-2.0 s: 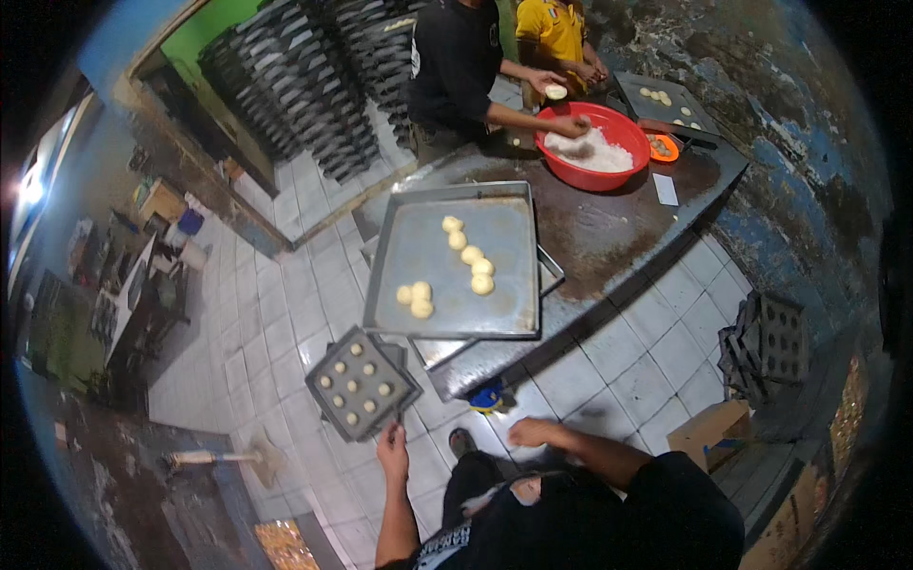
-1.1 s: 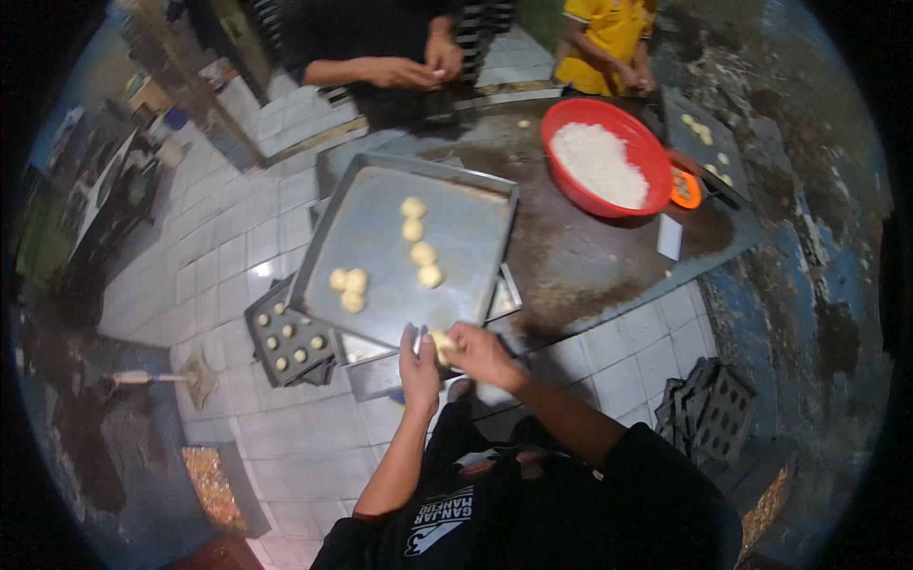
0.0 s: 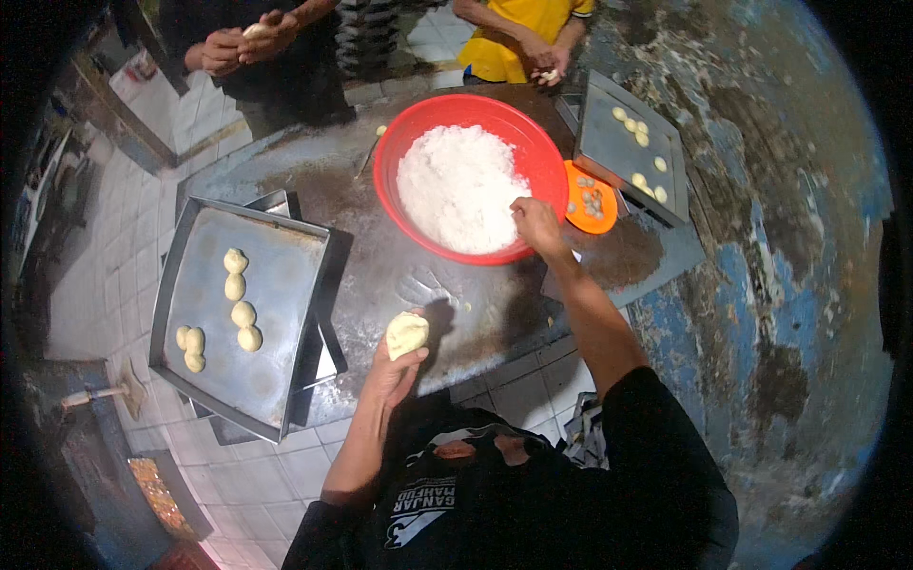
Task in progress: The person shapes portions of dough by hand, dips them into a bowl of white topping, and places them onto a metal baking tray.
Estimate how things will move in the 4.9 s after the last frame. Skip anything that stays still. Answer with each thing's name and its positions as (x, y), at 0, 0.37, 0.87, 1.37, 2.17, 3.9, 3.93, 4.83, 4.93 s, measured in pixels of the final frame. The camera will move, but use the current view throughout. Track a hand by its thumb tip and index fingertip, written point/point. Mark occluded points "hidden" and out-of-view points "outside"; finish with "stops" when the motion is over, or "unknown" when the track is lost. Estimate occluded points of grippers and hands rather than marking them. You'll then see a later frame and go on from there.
pale dough ball: (407, 335) (387, 299) (407, 304) (477, 371) (473, 499) (421, 385) (420, 379) (388, 290) (395, 294)
left hand: (428, 359)/(415, 315) (408, 313)/(391, 280) (427, 309)/(401, 285) (485, 364)/(460, 363) (476, 498)/(461, 503) (444, 375)/(409, 368) (443, 370)/(408, 362) (414, 294)/(377, 274) (416, 298)/(381, 279)
right hand: (516, 214)/(513, 209) (507, 212)/(508, 210) (506, 202)/(503, 198) (504, 386)/(475, 373) (470, 506)/(449, 497) (483, 185)/(476, 173) (484, 183)/(477, 172) (412, 273)/(406, 245) (406, 285)/(397, 253)

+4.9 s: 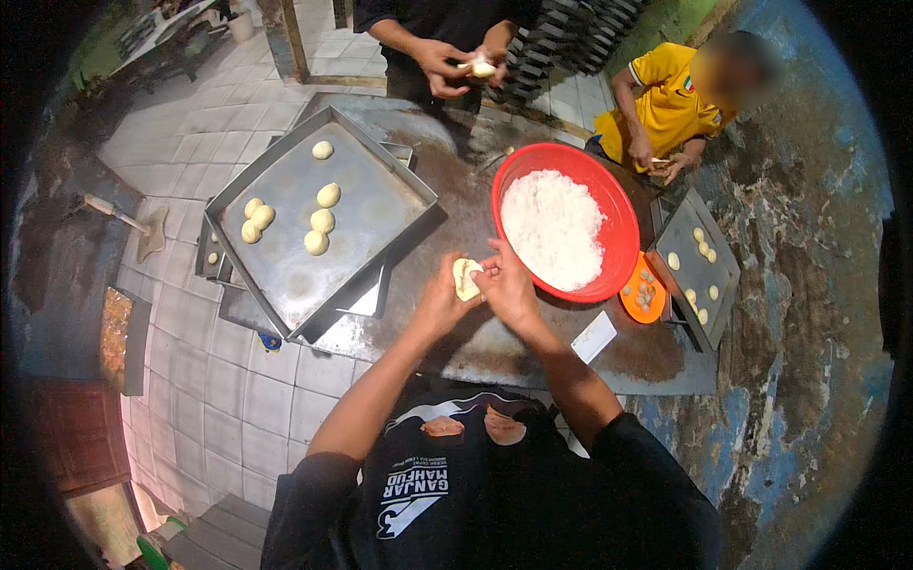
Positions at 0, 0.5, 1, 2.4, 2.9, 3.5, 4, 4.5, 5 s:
pale dough ball: (465, 278) (470, 321) (388, 309) (295, 281) stops
pale dough ball: (315, 242) (315, 242) (315, 242) (383, 301) (500, 356) (453, 275) (508, 240) (530, 285) (533, 327)
left hand: (481, 289)/(461, 259) (484, 320)/(478, 297) (359, 308)/(373, 285) (362, 302)/(370, 292) (488, 330)/(496, 333) (476, 290)/(454, 248) (519, 249)/(511, 225) (543, 304)/(534, 272) (554, 319)/(552, 310)
right hand: (479, 274)/(485, 246) (480, 314)/(480, 280) (378, 319)/(372, 311) (389, 292)/(396, 268) (507, 357)/(505, 338) (523, 242)/(524, 235) (537, 240)/(535, 234) (554, 285)/(560, 266) (550, 334)/(561, 310)

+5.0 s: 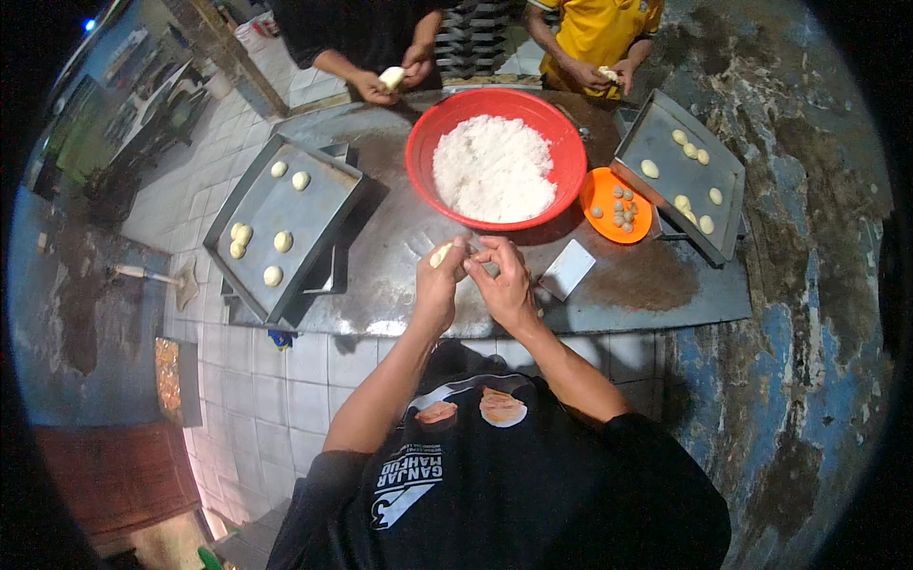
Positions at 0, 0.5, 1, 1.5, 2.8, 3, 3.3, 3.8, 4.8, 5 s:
pale dough ball: (442, 256) (376, 284) (274, 233) hidden (275, 218) stops
pale dough ball: (282, 241) (282, 241) (282, 241) (282, 241) (416, 322) (427, 282) (395, 238) (450, 204) (504, 257) (506, 265)
left hand: (459, 243)/(469, 238) (373, 264)/(391, 260) (264, 260)/(267, 256) (234, 303)/(239, 296) (440, 323)/(440, 304) (440, 292)/(432, 261) (413, 254)/(401, 221) (464, 215)/(453, 192) (520, 253)/(521, 250) (521, 264)/(512, 237)
right hand: (471, 262)/(477, 235) (388, 265)/(389, 245) (275, 228)/(284, 224) (278, 222)/(278, 206) (422, 315)/(422, 303) (503, 216)/(504, 210) (526, 205)/(526, 200) (530, 177)/(530, 176) (536, 261)/(552, 236) (525, 264)/(539, 232)

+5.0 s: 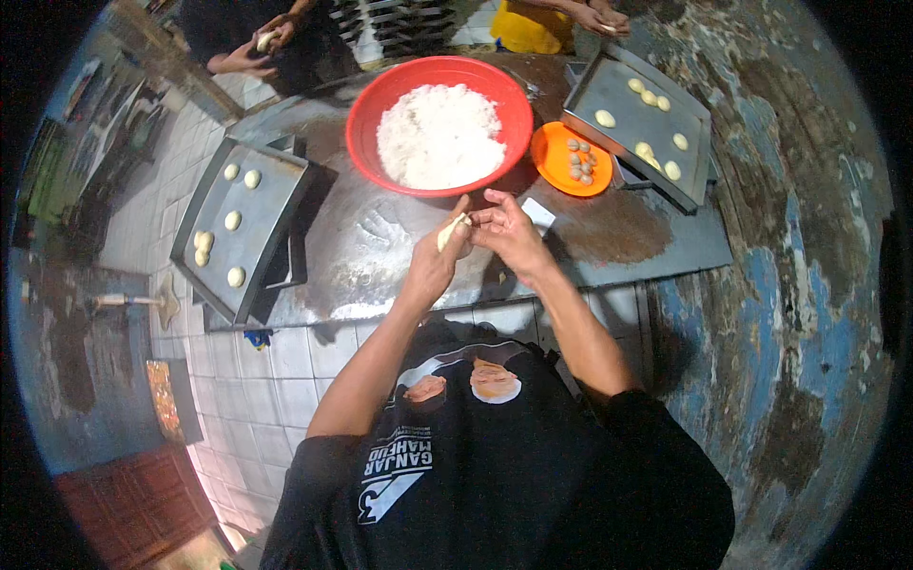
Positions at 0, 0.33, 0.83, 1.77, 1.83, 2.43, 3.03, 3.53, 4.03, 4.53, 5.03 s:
pale dough ball: (451, 231) (371, 253) (254, 240) stops
pale dough ball: (205, 241) (205, 241) (205, 241) (210, 245) (206, 243) (321, 238) (391, 277) (352, 207) (402, 176) (443, 200) (406, 241)
left hand: (464, 228)/(455, 202) (369, 234)/(384, 235) (241, 258)/(233, 254) (212, 265)/(206, 256) (218, 267)/(212, 259) (311, 226)/(330, 231) (413, 279)/(412, 263) (377, 221)/(368, 200) (421, 183)/(398, 160) (469, 214)/(439, 180) (421, 221)/(423, 216)
right hand: (470, 227)/(483, 192) (382, 225)/(378, 198) (250, 237)/(259, 234) (214, 239)/(219, 237) (213, 238)/(218, 237) (332, 246)/(329, 229) (391, 276)/(390, 272) (490, 211)/(491, 208) (429, 164)/(429, 166) (470, 183)/(485, 155) (449, 217)/(463, 174)

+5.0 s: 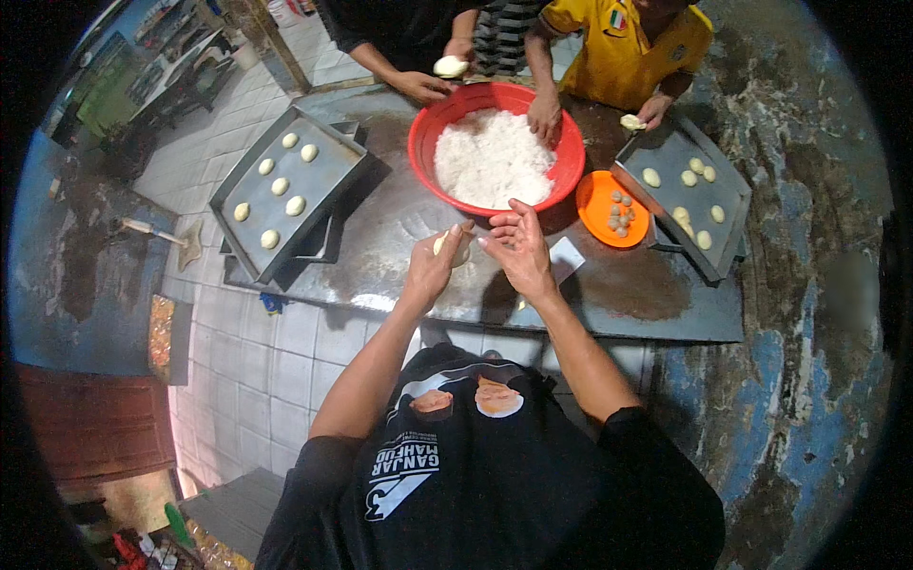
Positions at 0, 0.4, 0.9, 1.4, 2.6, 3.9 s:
pale dough ball: (444, 247) (379, 257) (314, 243) hidden (255, 217) (255, 217)
pale dough ball: (241, 211) (241, 211) (241, 211) (241, 211) (376, 257) (423, 270)
left hand: (463, 232)/(465, 229) (388, 241)/(404, 239) (276, 226)/(304, 223) (218, 308)/(220, 306) (356, 239)/(374, 250) (437, 285)/(440, 278)
right hand: (489, 234)/(511, 198) (401, 252)/(395, 221) (290, 222)/(291, 235) (266, 226)/(265, 210) (368, 267)/(372, 257) (516, 208)/(512, 205)

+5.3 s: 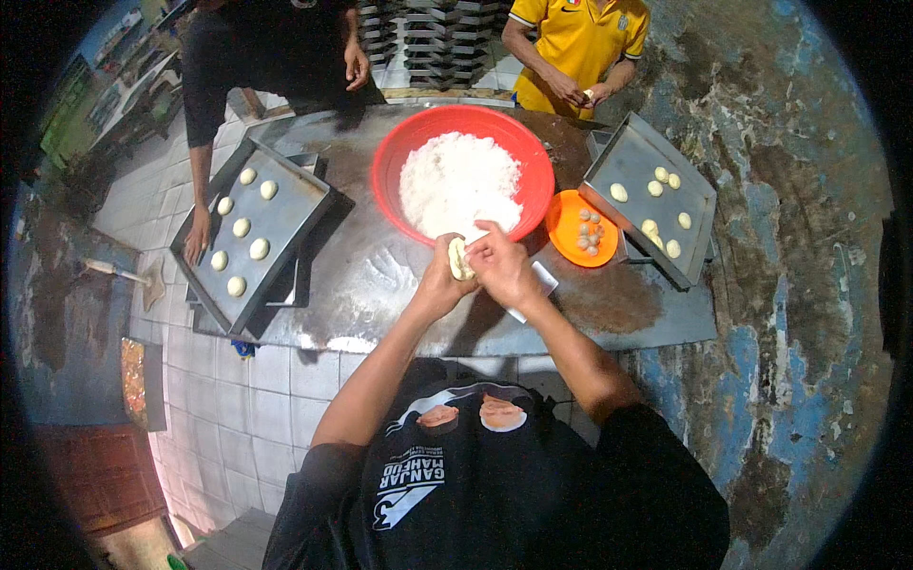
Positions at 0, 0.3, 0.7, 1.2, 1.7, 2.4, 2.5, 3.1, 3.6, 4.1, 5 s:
pale dough ball: (235, 285) (235, 285) (235, 285) (235, 285) (235, 285) (235, 285) (235, 285) (235, 285) (239, 284) (247, 293) (258, 309)
pale dough ball: (258, 248) (258, 248) (258, 248) (258, 248) (258, 248) (258, 248) (258, 248) (258, 248) (258, 244) (267, 251) (280, 265)
pale dough ball: (220, 259) (220, 259) (220, 259) (220, 259) (220, 259) (220, 259) (220, 259) (220, 259) (217, 261) (222, 267) (231, 279)
pale dough ball: (459, 258) (430, 285) (386, 310) (285, 300) (280, 309) (272, 321) (271, 323) (321, 204) (294, 206) (299, 212) (314, 220)
left hand: (475, 281)/(464, 241) (454, 291)/(452, 275) (404, 313)/(397, 289) (241, 279)/(261, 261) (216, 272)/(238, 254) (252, 302)/(280, 295) (243, 297)/(274, 290) (186, 324)/(196, 320) (221, 318)/(229, 315) (236, 317)/(237, 318) (240, 327)/(243, 328)
right hand: (473, 259)/(475, 229) (462, 290)/(462, 257) (392, 313)/(384, 281) (258, 284)/(258, 283) (197, 290)/(203, 280) (245, 312)/(250, 306) (240, 320)/(242, 310) (290, 208)/(304, 190) (287, 172)/(306, 173) (285, 287)/(291, 277) (259, 203)/(265, 186)

